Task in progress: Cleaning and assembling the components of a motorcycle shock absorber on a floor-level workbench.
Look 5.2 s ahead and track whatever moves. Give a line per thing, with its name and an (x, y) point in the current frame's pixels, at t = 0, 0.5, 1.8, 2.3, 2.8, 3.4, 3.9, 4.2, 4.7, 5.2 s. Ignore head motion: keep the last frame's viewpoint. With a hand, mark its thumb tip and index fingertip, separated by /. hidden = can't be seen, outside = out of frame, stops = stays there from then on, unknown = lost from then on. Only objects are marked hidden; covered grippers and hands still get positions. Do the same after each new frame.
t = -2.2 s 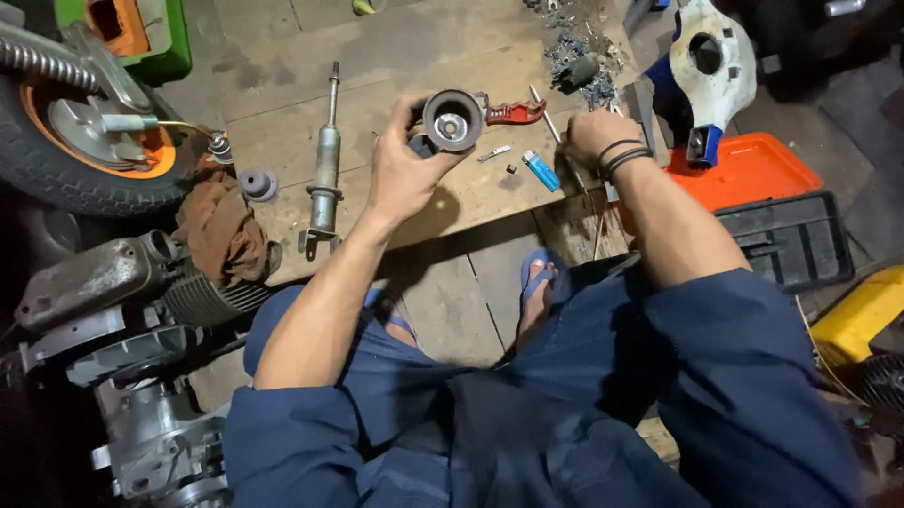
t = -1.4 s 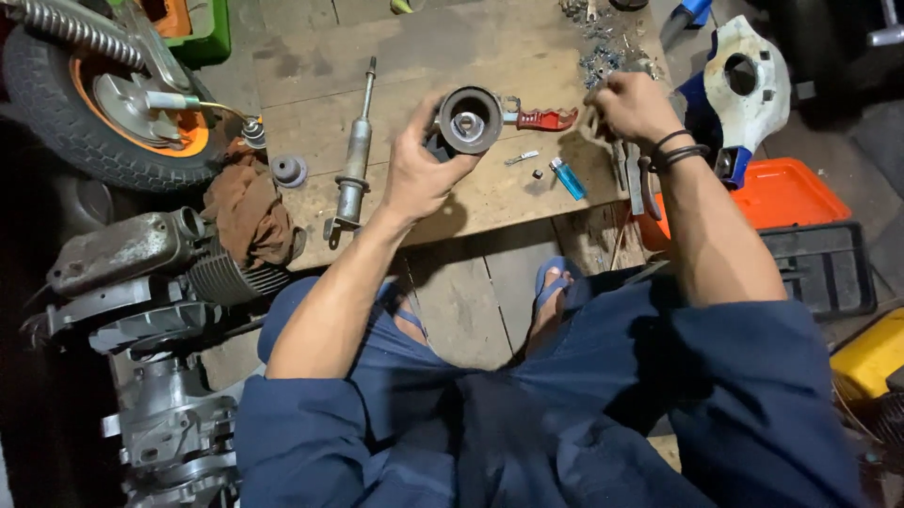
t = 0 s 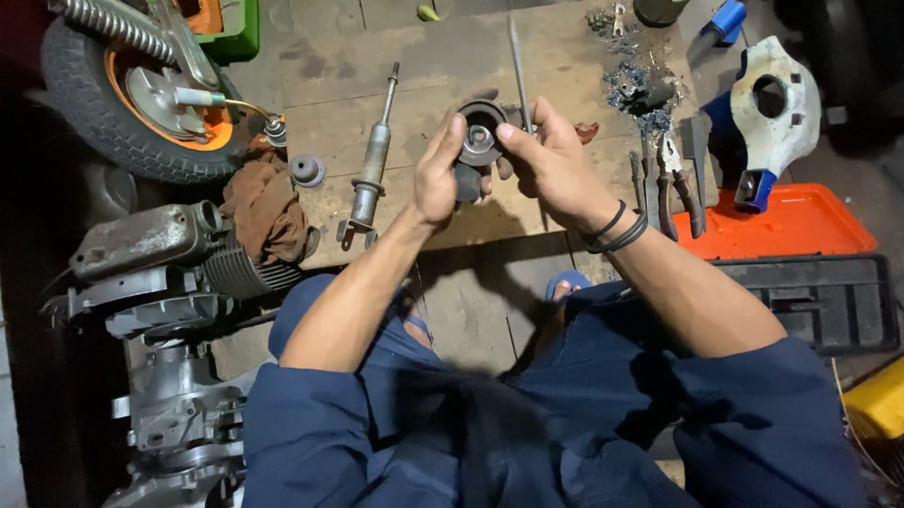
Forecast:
dark metal cup-shaped shock mount: (480, 134) (477, 135) (480, 146) (483, 149) (480, 148) (477, 146) (479, 147) (474, 143) (482, 151) (481, 154)
long thin metal rod tool: (528, 124) (583, 144) (585, 166) (582, 167) (571, 162) (581, 164) (576, 159) (581, 157) (582, 168) (578, 174)
left hand: (459, 113)/(490, 92) (457, 109)/(486, 113) (464, 110)/(494, 124) (470, 116)/(495, 137) (462, 111)/(491, 136) (455, 112)/(486, 121) (456, 110)/(489, 133) (450, 105)/(487, 128) (462, 114)/(494, 136) (468, 117)/(498, 139)
right hand: (505, 126)/(512, 129) (543, 131)/(560, 126) (556, 160)/(552, 149) (549, 159)/(549, 154) (534, 156)/(542, 154) (543, 147)/(552, 150) (525, 150)/(549, 148) (530, 147)/(547, 136) (553, 155)/(560, 156) (547, 167)/(552, 169)

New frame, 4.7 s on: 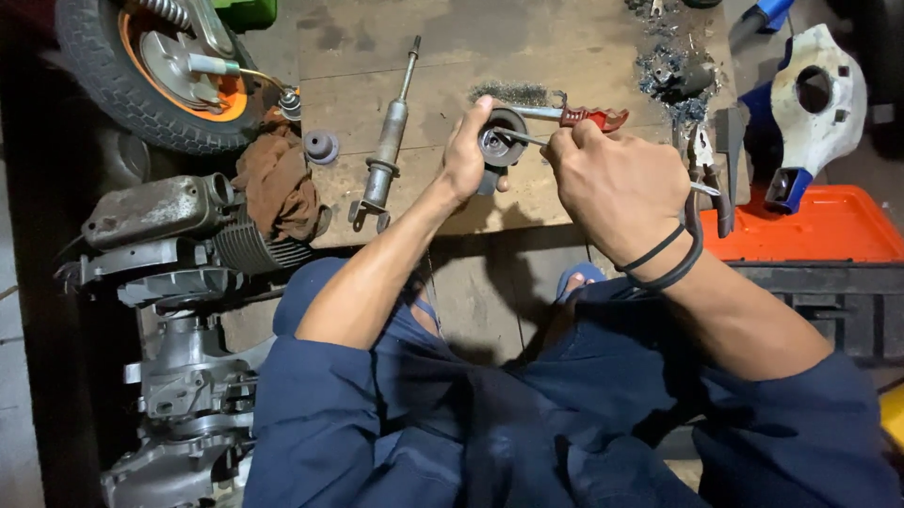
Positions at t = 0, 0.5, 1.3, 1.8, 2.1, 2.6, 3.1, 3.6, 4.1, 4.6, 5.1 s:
right hand: (576, 146)/(583, 147) (569, 158)/(574, 161) (554, 146)/(584, 147) (552, 148)/(575, 157) (573, 158)/(577, 161) (562, 134)/(582, 135) (552, 139)/(587, 158) (571, 160)/(573, 161) (573, 159)/(578, 156) (561, 166)/(570, 167) (570, 145)/(576, 148)

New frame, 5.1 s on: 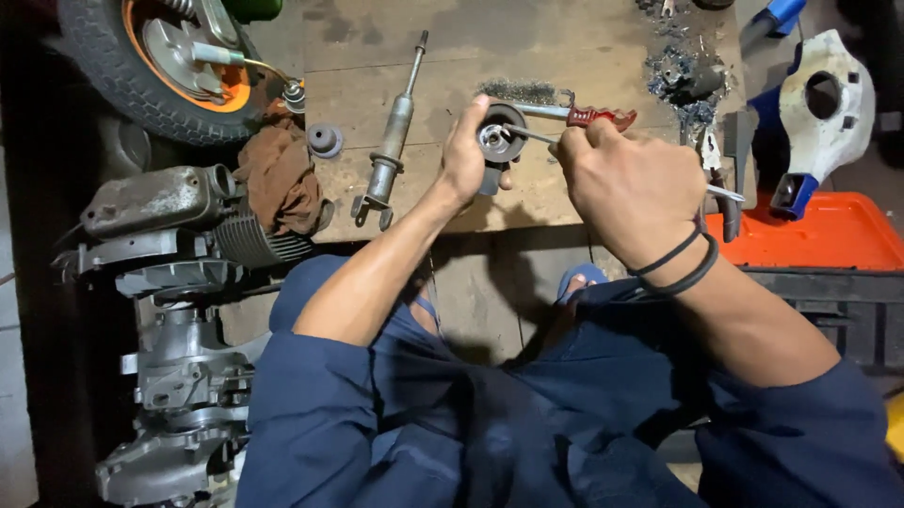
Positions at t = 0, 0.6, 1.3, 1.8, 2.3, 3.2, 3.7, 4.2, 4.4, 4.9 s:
dark metal cup-shaped shock mount: (501, 134) (509, 134) (511, 132) (513, 133) (511, 131) (509, 113) (581, 78) (561, 87) (544, 84) (512, 87)
long thin metal rod tool: (623, 162) (612, 158) (615, 157) (620, 157) (612, 167) (582, 115) (624, 97) (604, 103) (587, 103) (545, 100)
small dark rubber bushing: (490, 181) (503, 179) (506, 179) (506, 181) (506, 178) (491, 157) hidden hidden hidden hidden
left hand: (483, 99)/(515, 111) (486, 100)/(521, 115) (487, 99)/(520, 121) (488, 98)/(525, 123) (489, 94)/(523, 106) (490, 77)/(515, 112) (519, 82)/(505, 83) (439, 146)/(439, 116) (430, 161)/(447, 129) (475, 113)/(476, 91)
right hand: (581, 146)/(586, 149) (576, 143)/(578, 144) (586, 137)/(582, 132) (568, 129)/(588, 133) (570, 156)/(575, 154) (523, 135)/(555, 113) (568, 93)/(595, 50) (547, 99)/(568, 68) (531, 100)/(551, 67) (497, 100)/(524, 59)

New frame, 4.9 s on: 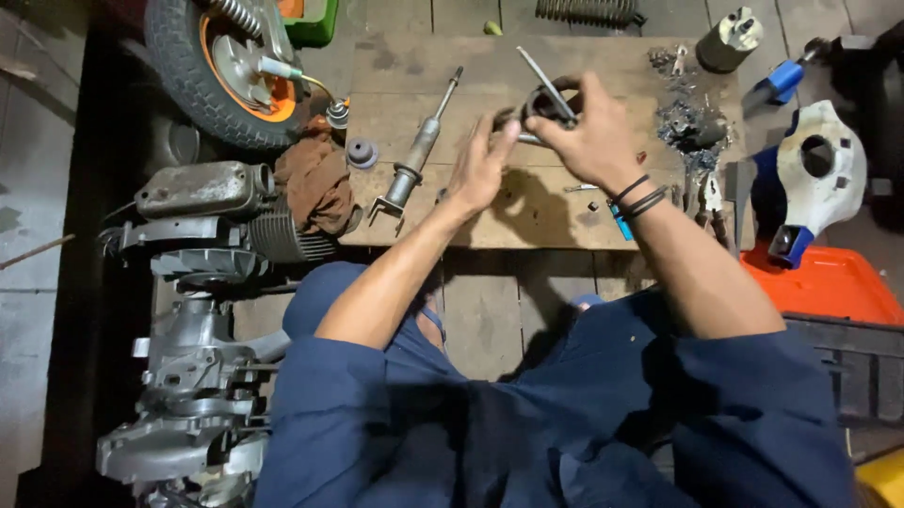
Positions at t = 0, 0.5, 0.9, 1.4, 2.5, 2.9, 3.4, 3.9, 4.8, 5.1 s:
dark metal cup-shaped shock mount: (548, 110) (447, 117) (422, 105) (461, 121) (509, 149) (494, 139) (483, 118) (383, 103) (468, 116) (500, 115)
long thin metal rod tool: (576, 124) (553, 119) (551, 134) (558, 150) (583, 168) (572, 162) (553, 147) (541, 153) (530, 136) (541, 132)
left hand: (513, 129)/(514, 112) (414, 83)/(458, 120) (389, 82)/(428, 85) (435, 75)/(471, 93) (495, 118)/(509, 130) (468, 96)/(487, 115) (462, 86)/(500, 95) (352, 85)/(375, 79) (430, 84)/(445, 85) (477, 110)/(476, 86)
right hand: (534, 120)/(560, 88) (535, 96)/(531, 89) (523, 107)/(513, 85) (517, 135)/(514, 130) (535, 155)/(540, 152) (524, 148)/(538, 149) (508, 130)/(524, 127) (477, 149)/(493, 137) (527, 106)/(531, 127) (541, 96)/(504, 100)

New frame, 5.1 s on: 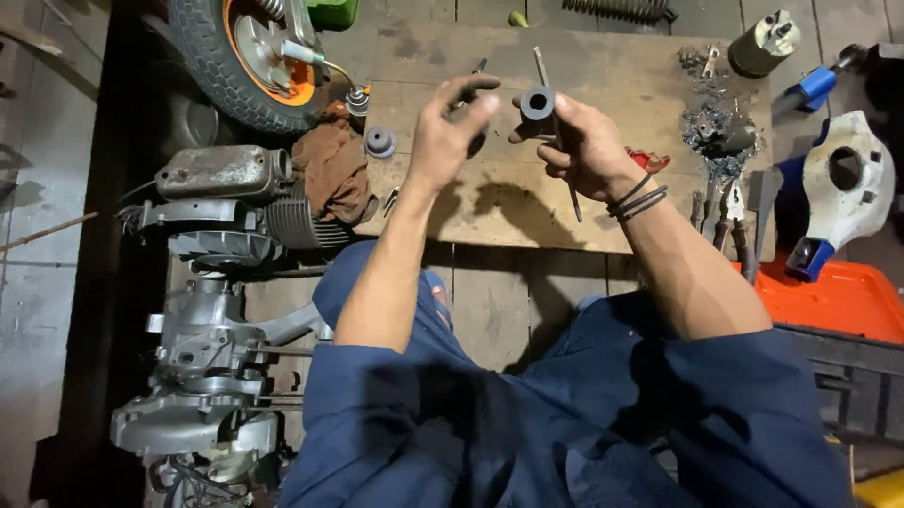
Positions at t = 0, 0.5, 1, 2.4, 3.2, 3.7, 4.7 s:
dark metal cup-shaped shock mount: (517, 116) (501, 119) (497, 131) (511, 147) (575, 112) (585, 109) (486, 136)
long thin metal rod tool: (558, 134) (550, 138) (563, 124) (563, 143) (584, 125) (593, 126) (583, 160)
small dark rubber bushing: hidden hidden hidden hidden (486, 193) (494, 200) (487, 213)
left hand: (494, 109)/(494, 85) (528, 129)/(513, 105) (485, 96)/(508, 117) (493, 107)/(525, 119) (491, 203)/(461, 195) (483, 199)/(480, 196) (447, 86)/(490, 103)
right hand: (560, 98)/(521, 100) (540, 111)/(523, 124) (549, 107)/(529, 98) (520, 149)/(518, 103) (559, 111)/(563, 98) (569, 109)/(573, 96) (539, 145)/(538, 133)

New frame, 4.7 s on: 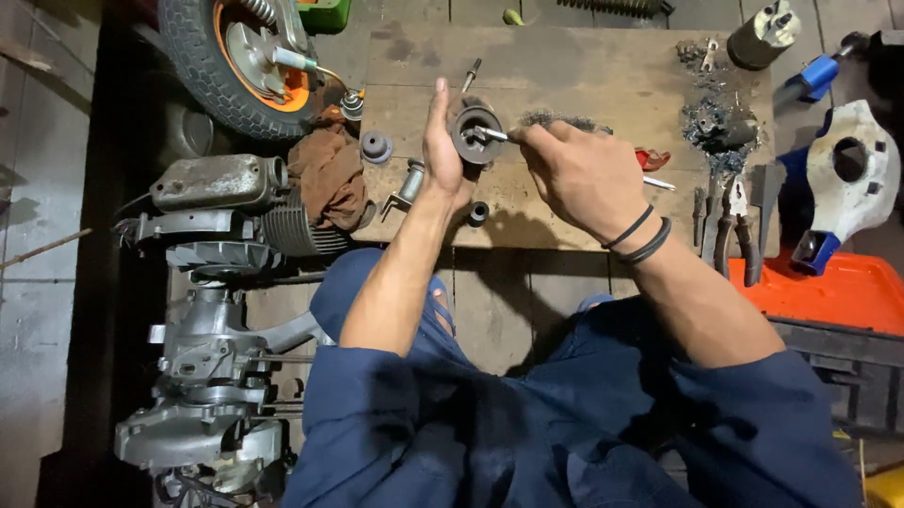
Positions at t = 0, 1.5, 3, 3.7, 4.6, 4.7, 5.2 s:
dark metal cup-shaped shock mount: (476, 135) (492, 157) (484, 147) (505, 147) stops
long thin metal rod tool: (573, 158) (576, 174) (600, 166) (609, 160) (594, 188) (640, 214) (596, 206)
left hand: (434, 87)/(479, 103) (484, 119)/(504, 123) (468, 112)/(487, 119) (475, 103)/(521, 122) (497, 120)/(531, 130) (495, 118)/(529, 129) (492, 114)/(526, 124)
right hand: (528, 144)/(527, 131) (525, 166)/(532, 166) (573, 163)/(557, 138) (604, 173)/(599, 153) (541, 179)/(534, 165) (570, 188)/(560, 170) (532, 185)/(531, 173)

